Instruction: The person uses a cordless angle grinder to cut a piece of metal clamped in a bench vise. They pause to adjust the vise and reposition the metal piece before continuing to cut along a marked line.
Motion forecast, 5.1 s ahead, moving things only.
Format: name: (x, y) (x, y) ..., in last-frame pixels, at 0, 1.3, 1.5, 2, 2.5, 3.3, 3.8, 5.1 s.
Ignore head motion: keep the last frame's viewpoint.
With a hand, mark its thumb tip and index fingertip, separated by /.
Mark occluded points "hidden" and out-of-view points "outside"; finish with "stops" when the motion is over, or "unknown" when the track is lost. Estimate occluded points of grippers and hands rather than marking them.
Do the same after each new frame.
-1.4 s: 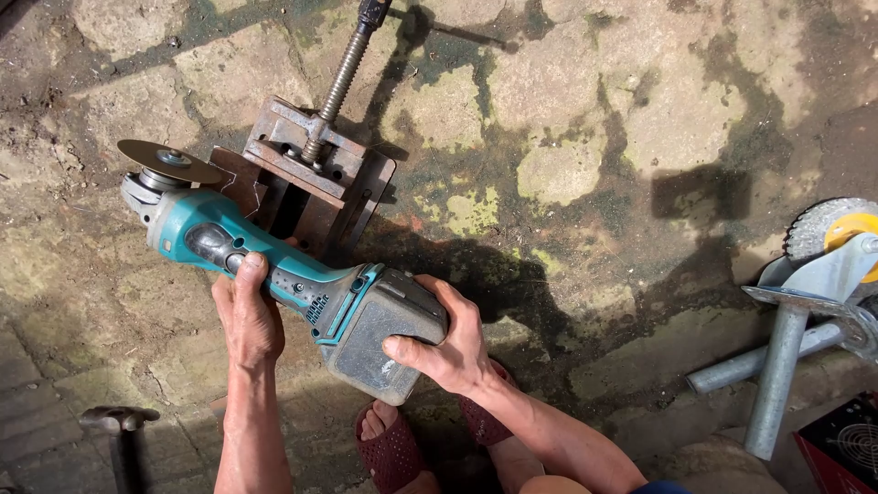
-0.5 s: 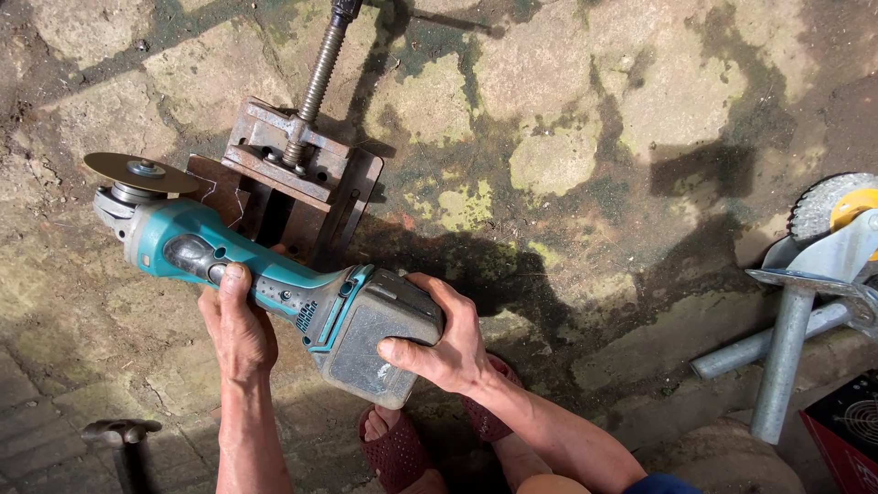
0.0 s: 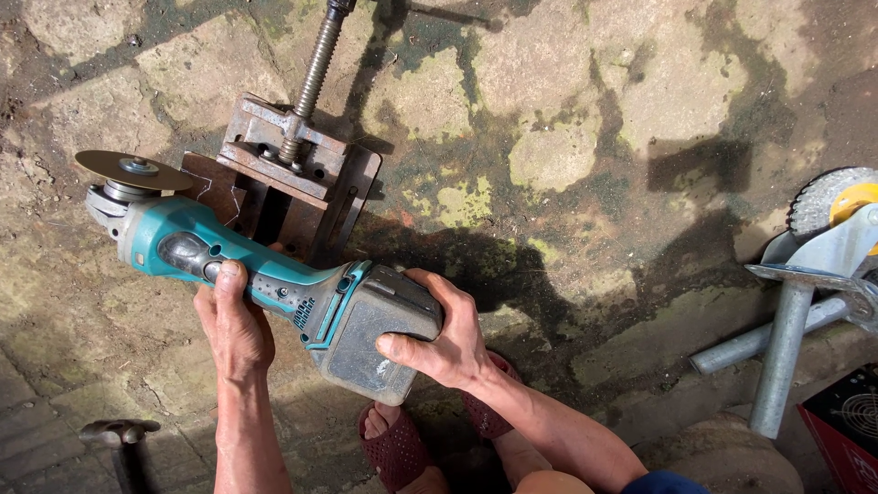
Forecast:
left hand: (235, 263)/(253, 250) (247, 271)/(263, 287) (253, 267)/(268, 286) (252, 263)/(266, 282) (254, 257)/(271, 274) (251, 249)/(268, 266) (258, 247)/(272, 270) (264, 257)/(273, 276)
right hand: (382, 345)/(396, 278) (375, 351)/(389, 289) (373, 351)/(385, 294) (369, 347)/(381, 294) (370, 350)/(381, 297) (369, 344)/(377, 291) (376, 343)/(384, 291) (386, 347)/(398, 293)

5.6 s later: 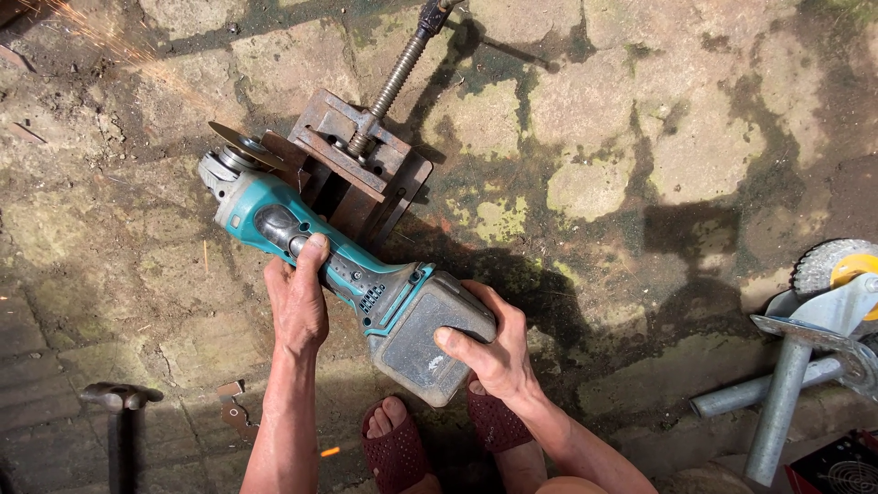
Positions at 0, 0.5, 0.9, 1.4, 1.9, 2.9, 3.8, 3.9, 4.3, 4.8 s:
teal cordless angle grinder: (346, 270) (349, 268) (350, 268) (347, 263) (344, 266) (345, 264) (340, 265) (338, 265) (299, 301) (293, 317)
left hand: (321, 240)/(323, 261) (322, 242)/(321, 266) (318, 244)/(321, 268) (324, 239)/(322, 260) (315, 242)/(325, 253) (318, 235)/(323, 246) (312, 244)/(316, 253) (310, 242)/(317, 248) (270, 286)/(271, 250) (263, 291)/(278, 260)
right hand: (437, 336)/(448, 289) (435, 336)/(448, 288) (438, 335)/(448, 288) (435, 330)/(447, 287) (436, 333)/(447, 285) (437, 331)/(449, 284) (430, 330)/(443, 286) (430, 330)/(443, 285) (413, 379)/(420, 310) (395, 391)/(402, 327)

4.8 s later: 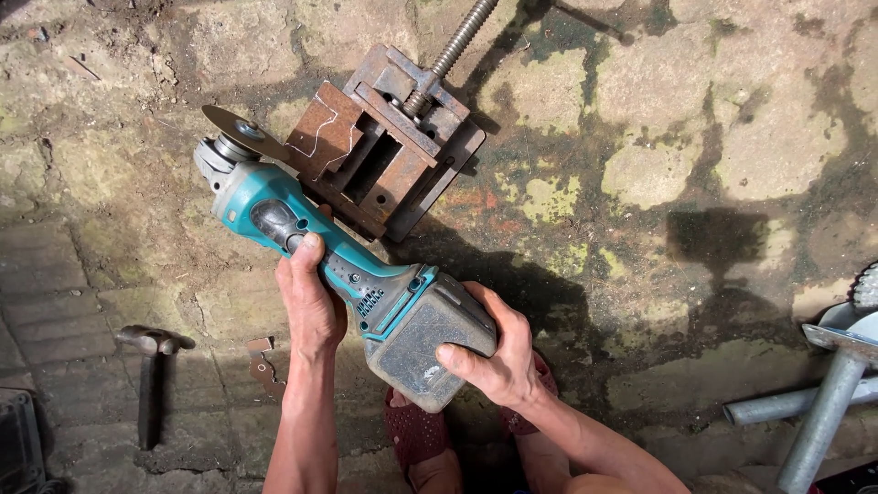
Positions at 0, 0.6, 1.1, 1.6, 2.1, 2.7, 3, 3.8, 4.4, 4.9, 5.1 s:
left hand: (315, 240)/(328, 212) (322, 219)/(332, 233) (320, 229)/(330, 242) (321, 232)/(329, 244) (316, 231)/(324, 242) (316, 230)/(326, 242) (316, 231)/(326, 243) (323, 230)/(332, 243) stops
right hand: (444, 350)/(450, 290) (442, 352)/(453, 294) (442, 347)/(452, 293) (438, 343)/(448, 289) (434, 341)/(444, 292) (428, 344)/(439, 293) (423, 342)/(436, 292) (432, 343)/(442, 294) stops

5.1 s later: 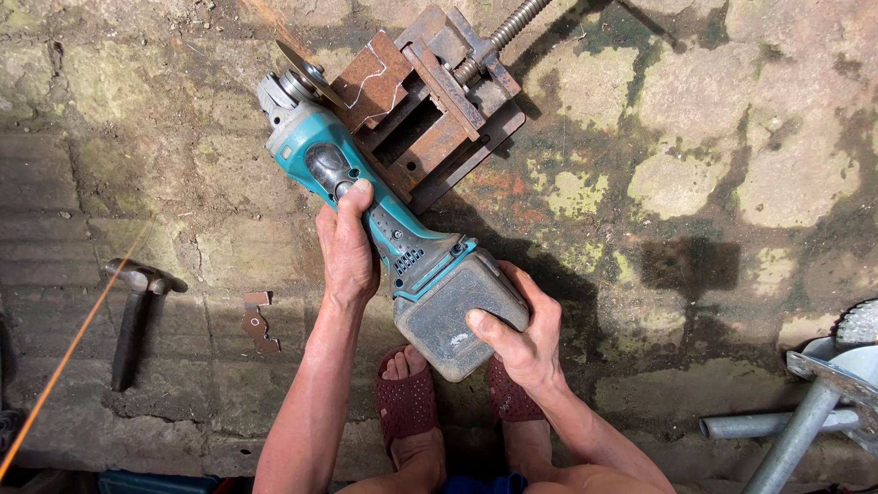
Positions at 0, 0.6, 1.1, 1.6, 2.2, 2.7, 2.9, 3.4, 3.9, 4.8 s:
teal cordless angle grinder: (390, 225) (392, 226) (391, 229) (393, 228) (394, 227) (396, 228) (396, 228) (395, 228) (396, 226) (347, 262)
left hand: (365, 188)/(370, 203) (367, 189)/(372, 204) (369, 183)/(374, 199) (370, 186)/(374, 200) (370, 188)/(373, 202) (373, 190)/(374, 203) (374, 185)/(376, 200) (372, 184)/(375, 199) (372, 186)/(374, 201) (337, 245)/(338, 210)
right hand: (468, 318)/(481, 271) (470, 316)/(483, 270) (471, 319)/(483, 271) (471, 320)/(482, 272) (468, 318)/(481, 271) (471, 319)/(482, 273) (467, 319)/(480, 274) (468, 319)/(482, 273) (468, 317)/(480, 270) (458, 366)/(471, 286)

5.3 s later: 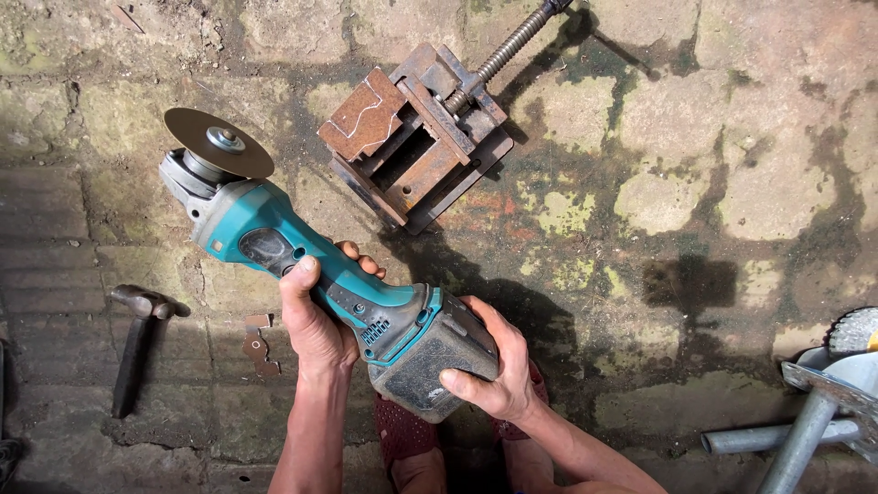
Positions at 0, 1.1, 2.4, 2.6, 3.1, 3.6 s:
teal cordless angle grinder: (339, 285) (353, 277) (299, 342) (255, 385) outside outside
left hand: (313, 264)/(342, 252) (274, 249)/(359, 240) (198, 372)/(286, 300) (218, 387)/(247, 350) outside outside
right hand: (450, 374)/(456, 300) (463, 365)/(466, 298) (440, 400)/(422, 331) (408, 448)/(398, 353) (495, 350)/(468, 310) (478, 348)/(450, 319)

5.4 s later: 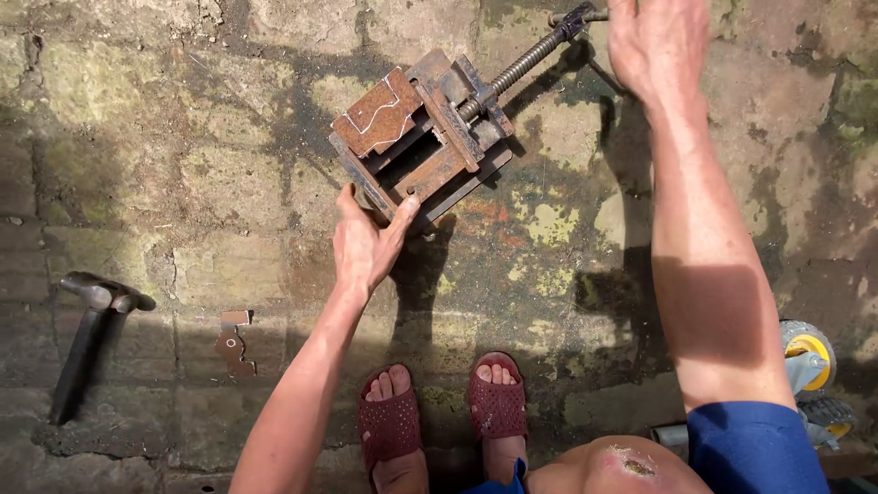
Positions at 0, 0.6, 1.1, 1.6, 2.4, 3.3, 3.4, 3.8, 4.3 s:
rusty metal vise with screw handle: (436, 134) (430, 190) (434, 196) (436, 194) (428, 187) (475, 149) stops
rusty metal plate with white marked outline: (377, 113) (377, 113) (377, 113) (377, 113) (377, 113) (442, 139) (426, 154) (425, 171) (423, 173)
left hand: (408, 204)/(339, 187) (373, 210)/(338, 193) (384, 224)/(366, 214) (380, 216)/(362, 203) (370, 218)/(327, 194) (462, 179)/(431, 160) (452, 173)/(438, 168) (415, 198)/(397, 134) (402, 174)/(398, 140)
right hand: outside (643, 175)/(645, 190) (616, 146)/(616, 184) (592, 200)/(582, 224) (600, 106)/(599, 111) (608, 193)/(607, 185) (569, 212)/(567, 206) (535, 244)/(529, 241) (501, 259)/(497, 256)

